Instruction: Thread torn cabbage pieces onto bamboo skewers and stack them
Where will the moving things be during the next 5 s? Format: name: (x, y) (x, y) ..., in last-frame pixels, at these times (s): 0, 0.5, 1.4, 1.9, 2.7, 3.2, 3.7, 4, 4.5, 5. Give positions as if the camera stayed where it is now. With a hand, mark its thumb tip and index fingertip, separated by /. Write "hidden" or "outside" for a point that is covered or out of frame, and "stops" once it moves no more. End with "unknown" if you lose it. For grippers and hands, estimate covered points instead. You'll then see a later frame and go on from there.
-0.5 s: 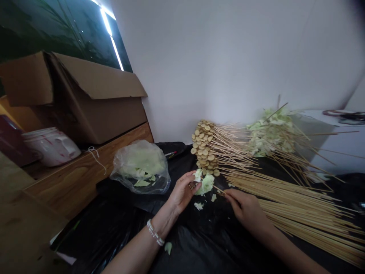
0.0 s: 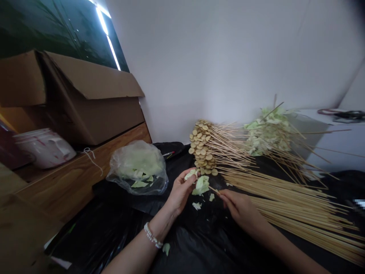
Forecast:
bamboo skewer with cabbage: (209, 187) (199, 180) (297, 75) (289, 91) (279, 114) (279, 114) (279, 114) hidden hidden hidden
torn cabbage piece: (190, 174) (178, 169) hidden hidden hidden hidden hidden hidden hidden hidden
left hand: (195, 175)/(195, 170) (184, 169)/(184, 165) (186, 171)/(192, 169) (186, 172)/(192, 171) (186, 172)/(191, 171) (189, 173)/(193, 172) (195, 175)/(197, 176) (194, 175)/(194, 177) (202, 194)/(202, 185) (198, 188)/(200, 182)
right hand: (221, 196)/(220, 206) (229, 194)/(227, 204) (310, 100)/(310, 99) unknown

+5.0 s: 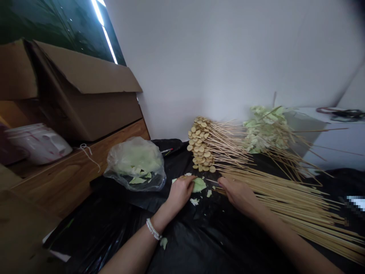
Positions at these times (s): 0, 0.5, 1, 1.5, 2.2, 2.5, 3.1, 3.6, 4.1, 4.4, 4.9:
torn cabbage piece: hidden (199, 176) (204, 179) (214, 180) (212, 182) (212, 182) hidden hidden hidden hidden hidden
torn cabbage piece: hidden hidden hidden hidden hidden (197, 178) (202, 178) (209, 179) (208, 181) (208, 181) hidden
left hand: (196, 185)/(198, 179) (196, 174)/(195, 177) (202, 181)/(201, 180) (200, 186)/(200, 179) (195, 182)/(197, 185) (194, 176)/(193, 178) (202, 182)/(198, 182) (198, 184)/(197, 180) (199, 188)/(199, 186) (200, 195)/(200, 186) (188, 173)/(191, 176)
right hand: (224, 186)/(220, 188) (222, 189)/(214, 183) (221, 190)/(213, 183) (223, 187)/(217, 183) (221, 189)/(215, 186) (221, 190)/(214, 186) (219, 192)/(211, 184) (224, 188)/(216, 181) stops

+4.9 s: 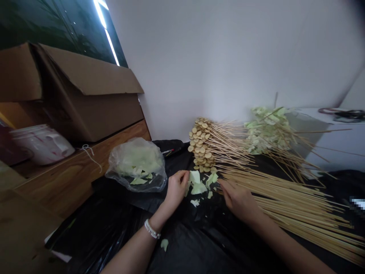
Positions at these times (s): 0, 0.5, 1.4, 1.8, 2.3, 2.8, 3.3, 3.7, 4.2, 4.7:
bamboo skewer with cabbage: (216, 180) (211, 182) (214, 179) (214, 180) (213, 180) (209, 185) (209, 185) (209, 185) (209, 184) (205, 181)
torn cabbage piece: (195, 177) (200, 178) (209, 179) (208, 179) hidden hidden hidden hidden hidden hidden
torn cabbage piece: hidden hidden hidden hidden (190, 172) (195, 178) (196, 176) (197, 176) (201, 181) hidden
left hand: (190, 173)/(192, 176) (197, 177)/(196, 177) (201, 189)/(199, 179) (195, 192)/(199, 182) (190, 173)/(194, 170) (198, 178)/(192, 179) (201, 181)/(195, 182) (198, 183)/(198, 184) (200, 178)/(198, 172) (193, 172)/(195, 172)
right hand: (225, 188)/(217, 181) (222, 191)/(212, 182) (227, 189)/(217, 180) (225, 189)/(216, 181) (225, 190)/(216, 181) (222, 193)/(211, 186) (221, 193)/(212, 187) stops

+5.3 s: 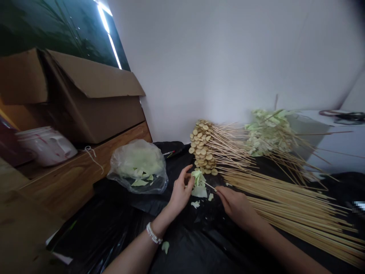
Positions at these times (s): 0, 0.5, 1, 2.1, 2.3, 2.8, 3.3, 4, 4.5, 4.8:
left hand: (194, 177)/(192, 166) (202, 183)/(194, 167) (199, 183)/(197, 183) (204, 189)/(202, 180) (202, 187)/(205, 184) (194, 179)/(193, 178) (199, 183)/(200, 182) (196, 181)/(197, 181) (202, 186)/(201, 182) (192, 177)/(192, 175)

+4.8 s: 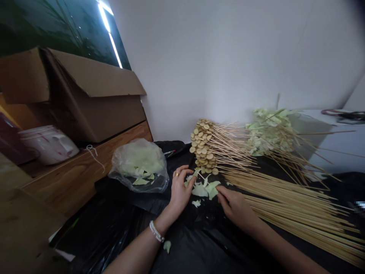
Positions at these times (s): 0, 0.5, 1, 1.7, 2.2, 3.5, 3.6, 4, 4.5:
bamboo skewer with cabbage: (210, 185) (216, 182) (216, 180) (209, 186) (209, 186) (213, 182) (213, 182) (211, 184) (208, 187)
broad cabbage leaf piece: (200, 190) (200, 190) (200, 178) (193, 171) (197, 173) hidden hidden hidden hidden
small pale cabbage piece: hidden hidden hidden hidden hidden (193, 179) (192, 176) (190, 167) (194, 173)
left hand: (193, 177)/(193, 175) (201, 188)/(197, 177) (200, 185)/(200, 178) (190, 171)/(192, 171) (196, 176)/(196, 174) (192, 186)/(192, 174) (192, 182)/(193, 172) (190, 170)/(190, 165) (191, 171)/(194, 168)
right hand: (218, 194)/(214, 196) (223, 190)/(218, 189) (224, 189)/(219, 189) (219, 195)/(215, 198) (219, 196)/(215, 200) (222, 190)/(217, 190) (222, 191)/(217, 190) (221, 192)/(216, 193) (219, 195)/(216, 201)

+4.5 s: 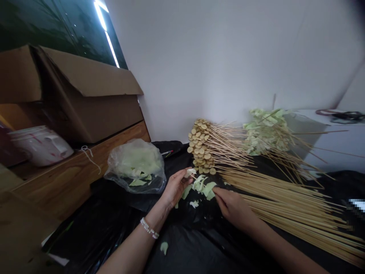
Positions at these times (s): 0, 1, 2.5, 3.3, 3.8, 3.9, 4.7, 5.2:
bamboo skewer with cabbage: (206, 187) (207, 187) (204, 184) (278, 101) (275, 115) stops
small pale cabbage piece: (191, 173) (198, 177) (191, 172) hidden hidden hidden hidden hidden
left hand: (188, 171)/(191, 169) (196, 178)/(194, 169) (190, 172)/(186, 165) (189, 172)/(187, 167) (189, 173)/(190, 170) (190, 173)/(190, 171) (188, 171)/(189, 172) (188, 182)/(184, 182)
right hand: (216, 195)/(213, 201) (216, 195)/(211, 199) (215, 192)/(208, 193) (288, 132)/(282, 123) unknown

